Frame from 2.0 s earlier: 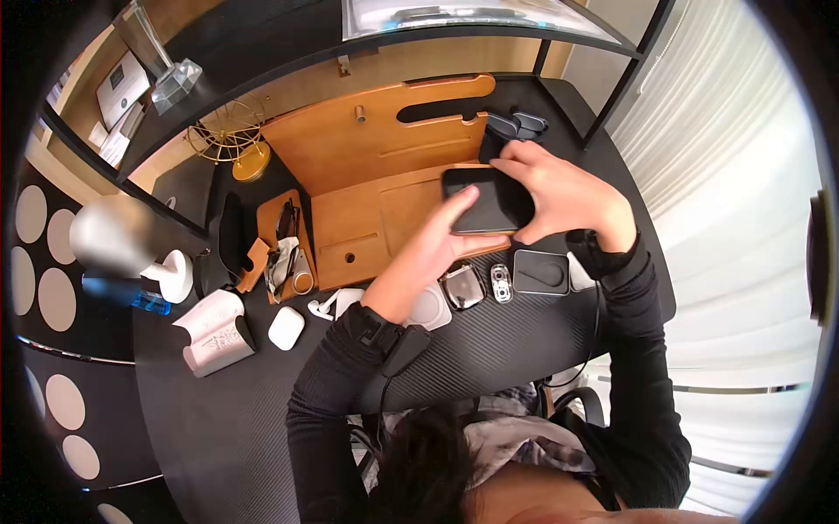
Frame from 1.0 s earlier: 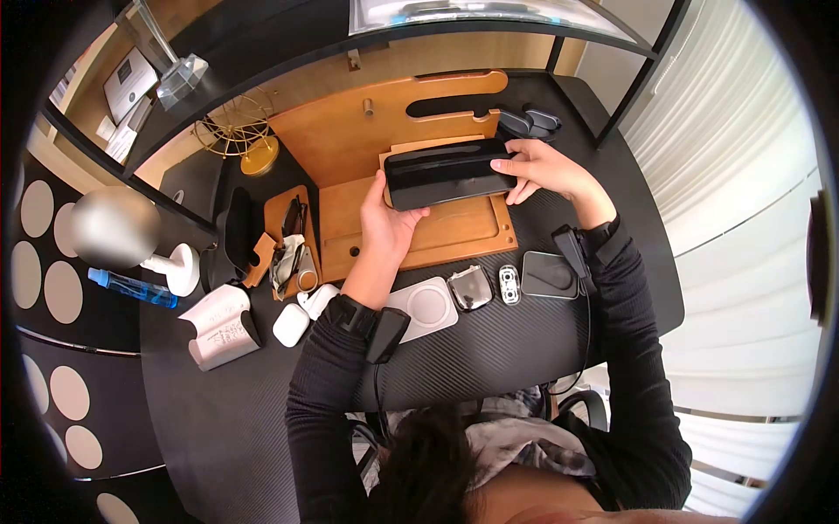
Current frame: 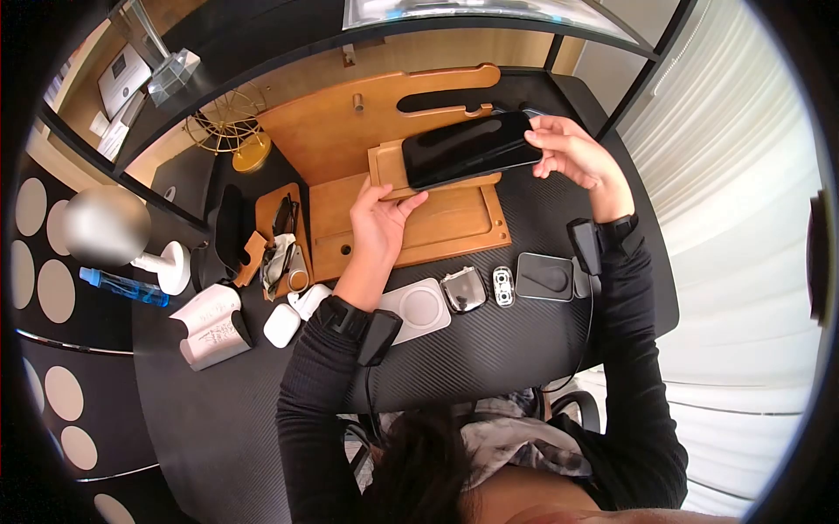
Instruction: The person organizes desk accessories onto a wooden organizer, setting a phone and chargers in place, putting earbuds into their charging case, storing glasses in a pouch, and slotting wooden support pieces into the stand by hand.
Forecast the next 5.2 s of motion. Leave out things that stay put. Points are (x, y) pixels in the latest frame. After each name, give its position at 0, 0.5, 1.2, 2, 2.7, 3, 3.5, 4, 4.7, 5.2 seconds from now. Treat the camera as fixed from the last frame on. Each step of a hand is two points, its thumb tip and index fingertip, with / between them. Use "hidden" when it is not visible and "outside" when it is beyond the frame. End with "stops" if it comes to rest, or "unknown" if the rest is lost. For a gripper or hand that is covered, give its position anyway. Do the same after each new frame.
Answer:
black smartphone: (472, 148) (492, 95) (438, 154) stops
dark smartwatch: (526, 121) (526, 121) (526, 121) (526, 87) (489, 92) stops
gray metal tin lid: (582, 278) (582, 278) (582, 278) (582, 278) (582, 278) (582, 278) (582, 278) (572, 276) (537, 274) (475, 220)
gray metal tin base: (544, 276) (544, 276) (544, 276) (544, 276) (544, 276) (544, 276) (544, 276) (544, 276) (534, 279) (474, 225)
left hand: (383, 181)/(392, 163) (423, 178)/(434, 177) (421, 175)/(443, 179) (422, 180)/(443, 181) (418, 183)/(442, 186) (411, 185)/(441, 186) (424, 183)/(462, 203) (435, 329)/(450, 310) (404, 335)/(418, 317) (410, 340)/(420, 299)
right hand: (526, 132)/(529, 135) (571, 98)/(562, 101) (493, 137)/(495, 127) (529, 126)/(533, 104) (498, 177)/(517, 173) (484, 172)/(514, 173) (601, 296)/(577, 245) (573, 300)/(567, 250) (539, 300)/(535, 256) (486, 244)/(481, 216)

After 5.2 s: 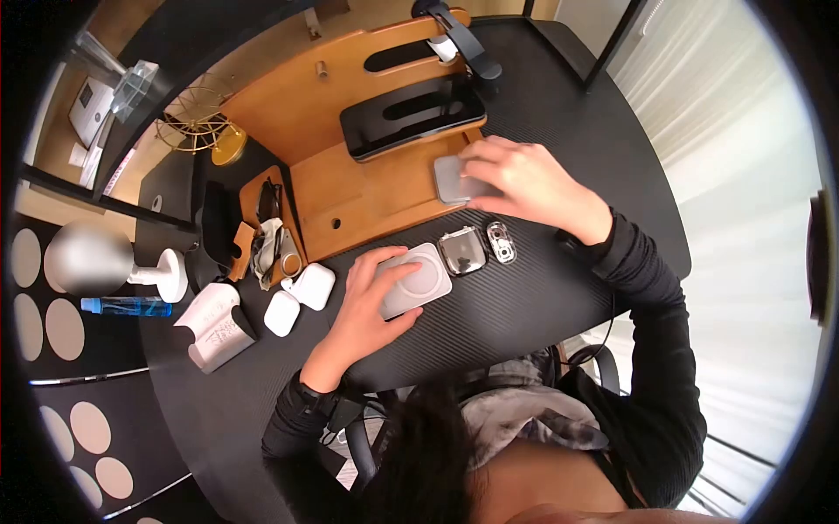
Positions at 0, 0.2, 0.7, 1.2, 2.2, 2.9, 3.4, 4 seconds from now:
gray metal tin lid: (464, 177) (440, 155) stops
gray metal tin base: (464, 182) (440, 160) (436, 155) (436, 155) (436, 155) (436, 155) (436, 155) hidden
small silver gadget: (501, 242) (501, 242) (501, 242) (507, 222) (477, 227) (470, 165) (470, 169) (478, 183)
shiny square case: (463, 252) (463, 252) (463, 252) (467, 248) (467, 246) (472, 170) (471, 175) (479, 188)
white magnetic power bank: (410, 280) (411, 279) (410, 279) (394, 267) (394, 267) (410, 255) (413, 194) (423, 205)
left hand: (412, 311)/(416, 268) (412, 312)/(419, 273) (408, 310)/(415, 266) (469, 279)/(457, 226) (458, 278)/(459, 239) (409, 284)/(422, 223) (420, 220)/(414, 176) (428, 233)/(424, 190)
right hand: (479, 201)/(471, 172) (463, 180)/(453, 163) (479, 227)/(471, 198) (508, 236)/(505, 215) (480, 246)/(467, 218) (491, 191)/(478, 166) (481, 199)/(468, 153) (497, 207)/(481, 162)

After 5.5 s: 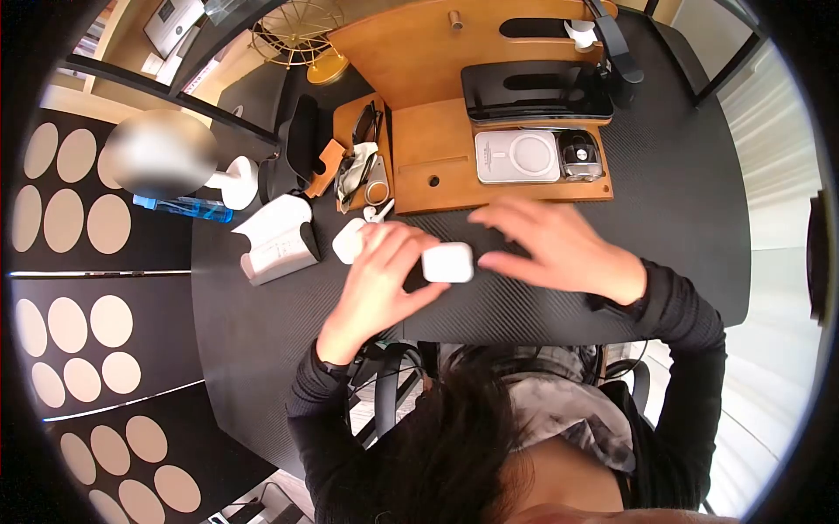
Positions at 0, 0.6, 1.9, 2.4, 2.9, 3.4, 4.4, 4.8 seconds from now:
white earbud charging case: (447, 262) (454, 236) (454, 249) stops
white earbud: (384, 211) hidden (436, 259) (437, 256) (438, 254) (439, 251) (439, 253) hidden
white earbud: (370, 214) (370, 214) (370, 214) (370, 214) (362, 214) (390, 227) (398, 254) (425, 267)
left hand: (439, 284)/(434, 246) (405, 249)/(389, 215) (424, 273)/(419, 255) (438, 280)/(431, 257) (365, 221)/(358, 207) (388, 235)/(389, 219) (398, 253)/(396, 236) (433, 277)/(432, 259)
right hand: (491, 255)/(484, 221) (472, 234)/(449, 222) (471, 248)/(448, 231) (471, 249)/(447, 233) unknown

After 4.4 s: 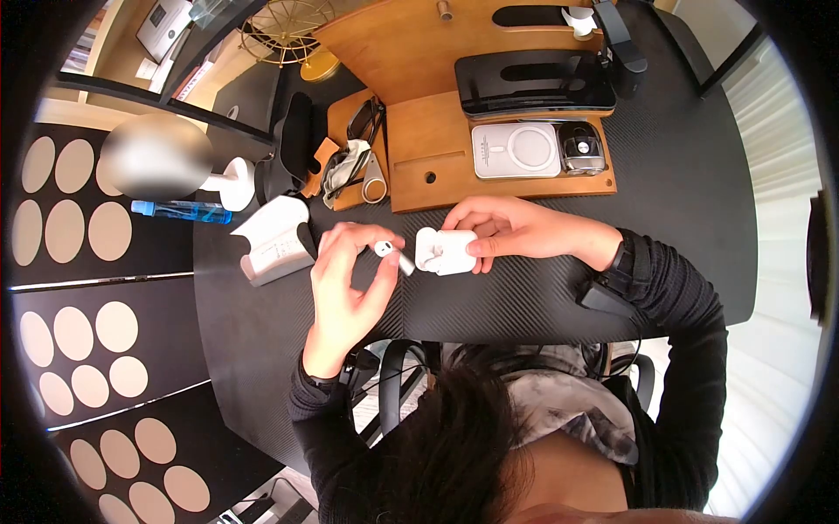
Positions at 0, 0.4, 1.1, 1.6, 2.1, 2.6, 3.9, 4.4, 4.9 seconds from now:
white earbud: (392, 254) (421, 266) (416, 259) (411, 253) (417, 264) (414, 270) (424, 258) (428, 261) (435, 263)
left hand: (391, 254)/(388, 238) (429, 277)/(427, 259) (413, 268)/(413, 250) (412, 260)/(416, 240) (409, 276)/(418, 257) (409, 278)/(414, 266) (426, 274)/(423, 248) (431, 273)/(425, 242) (430, 277)/(426, 258)

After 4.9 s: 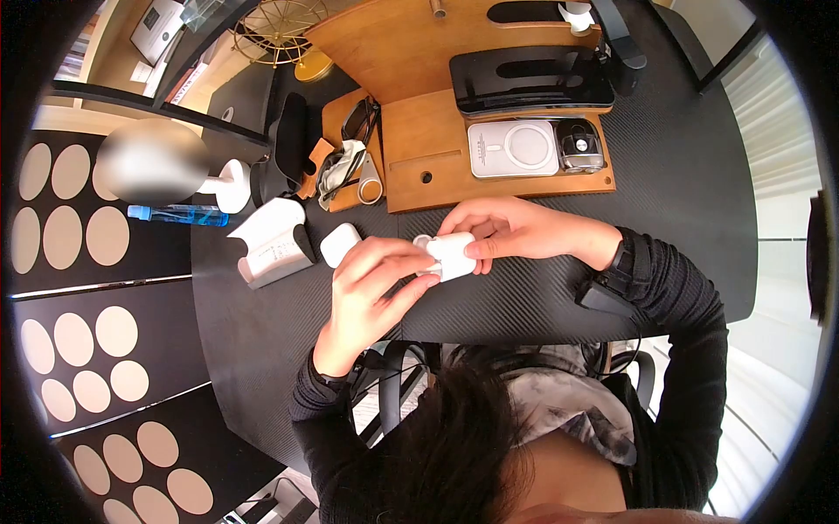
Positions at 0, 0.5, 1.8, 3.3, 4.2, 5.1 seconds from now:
white earbud charging case: (451, 255) (447, 248) (446, 250) (463, 223) (436, 100) hidden
white earbud charging case: (340, 245) (340, 245) hidden hidden (448, 118) hidden
left hand: (427, 279)/(423, 260) (429, 269)/(415, 226) (453, 280)/(431, 225) (465, 251)/(451, 191) (446, 132)/(433, 88) (489, 125)/(470, 82)
right hand: (467, 255)/(439, 240) (465, 250)/(441, 230) (457, 282)/(448, 231) (464, 231)/(460, 199) (467, 268)/(446, 242) (471, 275)/(460, 269)

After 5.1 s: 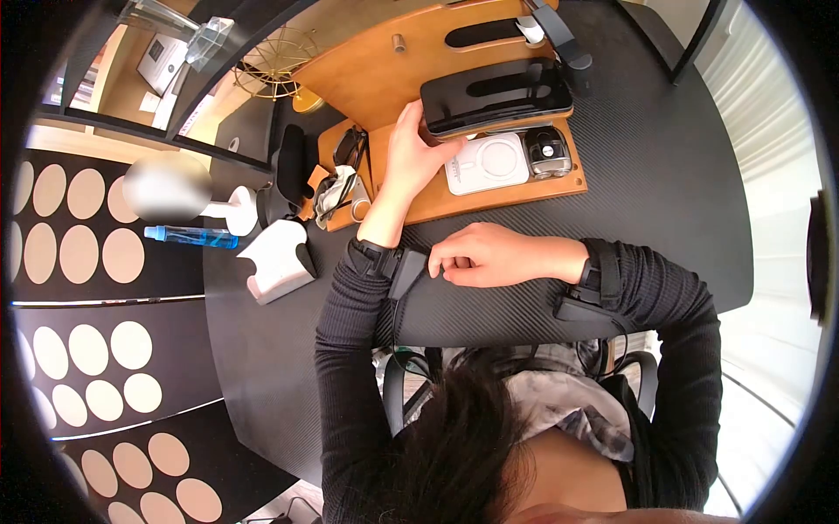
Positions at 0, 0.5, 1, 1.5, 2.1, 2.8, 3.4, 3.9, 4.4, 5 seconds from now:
dark glasses with cleaning cloth: (341, 181) (341, 181) (341, 169) (338, 182) (369, 234) (338, 224) (299, 146) hidden hidden hidden
black glasses pouch: (286, 172) (286, 172) (286, 172) (286, 172) (286, 172) (272, 150) (255, 115) (384, 150) (421, 182) (398, 173)
left hand: (463, 143)/(443, 105) (474, 136)/(427, 98) (341, 190)/(324, 157) (318, 204)/(310, 190) (255, 184)/(259, 178) (283, 181)/(251, 164) (309, 194)/(235, 175) (419, 234)/(374, 175) (430, 242)/(425, 195) (413, 224)/(420, 195)
right hand: (452, 280)/(442, 275) (451, 281)/(446, 279) (450, 281)/(441, 278) (411, 245)/(402, 236) (408, 245)/(404, 228) (375, 260)/(383, 232) (333, 215)/(362, 180) (411, 232)/(407, 210) (441, 216)/(418, 198) (449, 223)/(424, 211)

